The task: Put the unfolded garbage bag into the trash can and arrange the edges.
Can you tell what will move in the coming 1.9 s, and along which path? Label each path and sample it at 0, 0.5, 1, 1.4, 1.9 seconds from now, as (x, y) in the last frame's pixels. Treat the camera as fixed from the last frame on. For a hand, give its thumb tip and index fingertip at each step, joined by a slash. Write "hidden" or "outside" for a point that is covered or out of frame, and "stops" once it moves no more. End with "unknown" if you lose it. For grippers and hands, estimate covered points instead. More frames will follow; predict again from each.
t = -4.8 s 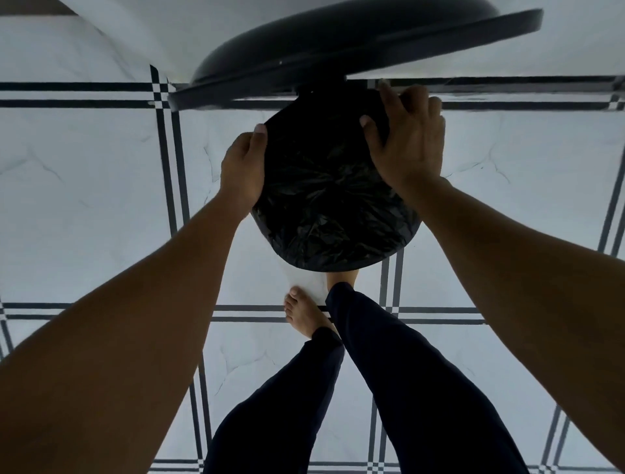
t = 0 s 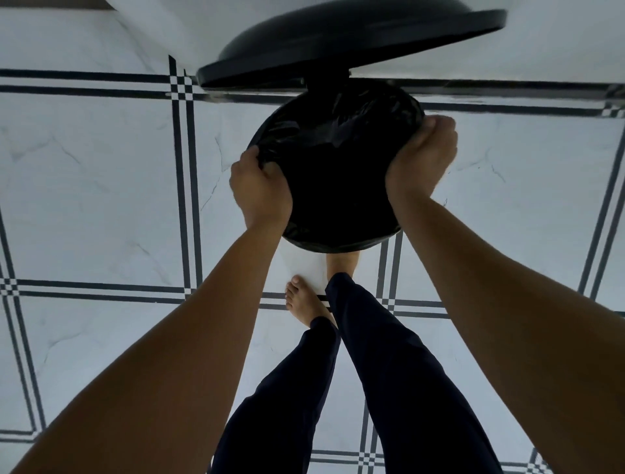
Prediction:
right hand: (440, 127)/(426, 132) (420, 107)/(417, 114) (375, 75)/(378, 88) (353, 130)/(361, 120) outside

